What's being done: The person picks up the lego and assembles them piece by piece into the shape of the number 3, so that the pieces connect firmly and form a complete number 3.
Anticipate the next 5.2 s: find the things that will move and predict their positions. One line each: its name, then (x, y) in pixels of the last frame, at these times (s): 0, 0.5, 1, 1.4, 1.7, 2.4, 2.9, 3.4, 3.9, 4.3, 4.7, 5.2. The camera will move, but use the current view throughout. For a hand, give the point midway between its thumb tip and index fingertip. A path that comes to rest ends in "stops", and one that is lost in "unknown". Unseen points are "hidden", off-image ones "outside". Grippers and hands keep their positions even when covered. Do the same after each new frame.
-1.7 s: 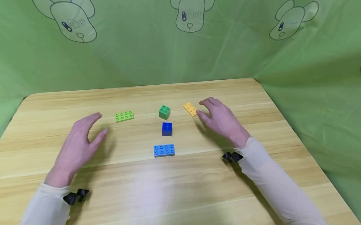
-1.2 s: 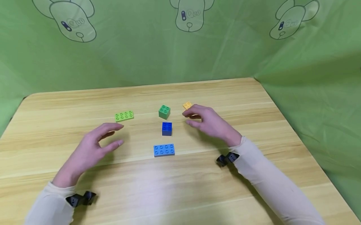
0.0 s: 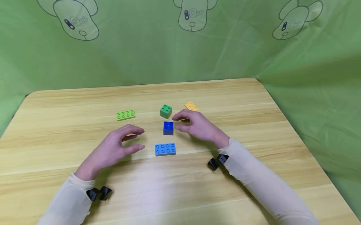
dark blue square lego brick: (168, 128) (168, 128) (168, 128) (168, 128) (168, 128) (173, 131) (173, 135) (170, 140) (171, 143) stops
left hand: (153, 140) (164, 143) (171, 146) stops
right hand: (183, 123) (179, 124) (176, 125) (176, 126) (176, 126) (180, 129) (180, 134) (177, 139) (178, 143) stops

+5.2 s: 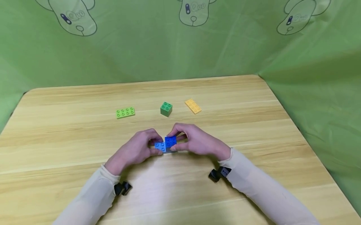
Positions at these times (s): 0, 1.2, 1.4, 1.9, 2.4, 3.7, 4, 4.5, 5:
left hand: (172, 148) (173, 148) (172, 147) (172, 145) (156, 126) (132, 109) (132, 111) (134, 113) (134, 114)

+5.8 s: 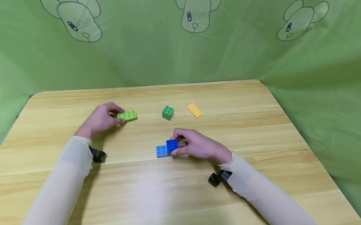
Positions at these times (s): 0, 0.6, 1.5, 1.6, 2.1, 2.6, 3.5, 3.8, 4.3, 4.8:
lime green flat lego plate: (127, 116) (129, 115) (137, 122) (139, 123) (139, 126) (144, 127) (156, 139) (160, 141) (165, 144) (167, 143)
left hand: (134, 117) (134, 117) (143, 124) (144, 125) (144, 128) (150, 132) (161, 141) (166, 143) (171, 146) (173, 146)

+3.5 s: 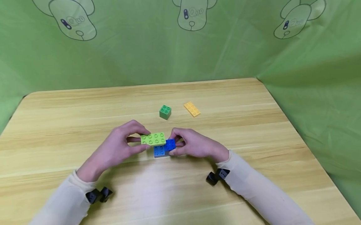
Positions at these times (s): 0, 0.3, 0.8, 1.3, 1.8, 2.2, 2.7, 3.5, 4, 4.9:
lime green flat lego plate: (153, 139) (158, 141) (163, 144) stops
left hand: (159, 141) (163, 143) (169, 146) (171, 146) (171, 146) (171, 146) (171, 146) (171, 145) (168, 143) (162, 116)

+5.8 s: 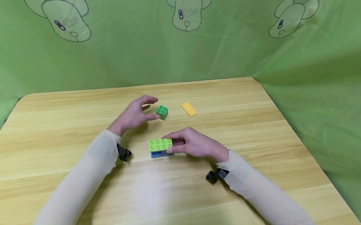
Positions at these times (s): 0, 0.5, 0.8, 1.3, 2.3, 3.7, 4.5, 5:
green square lego brick: (162, 112) (162, 112) (162, 112) (162, 113) (161, 111) (155, 117) (151, 120) (150, 121)
left hand: (168, 108) (172, 110) (172, 110) (171, 113) (169, 111) (164, 117) (160, 121) (159, 123)

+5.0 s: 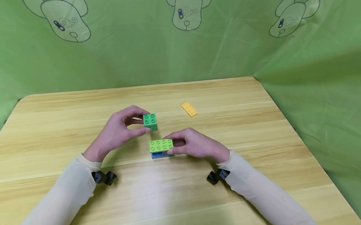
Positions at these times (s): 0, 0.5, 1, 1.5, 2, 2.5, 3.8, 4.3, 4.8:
green square lego brick: (150, 122) (155, 130) (160, 134) (165, 138) stops
left hand: (159, 123) (164, 131) (168, 136) (174, 140) (176, 142) stops

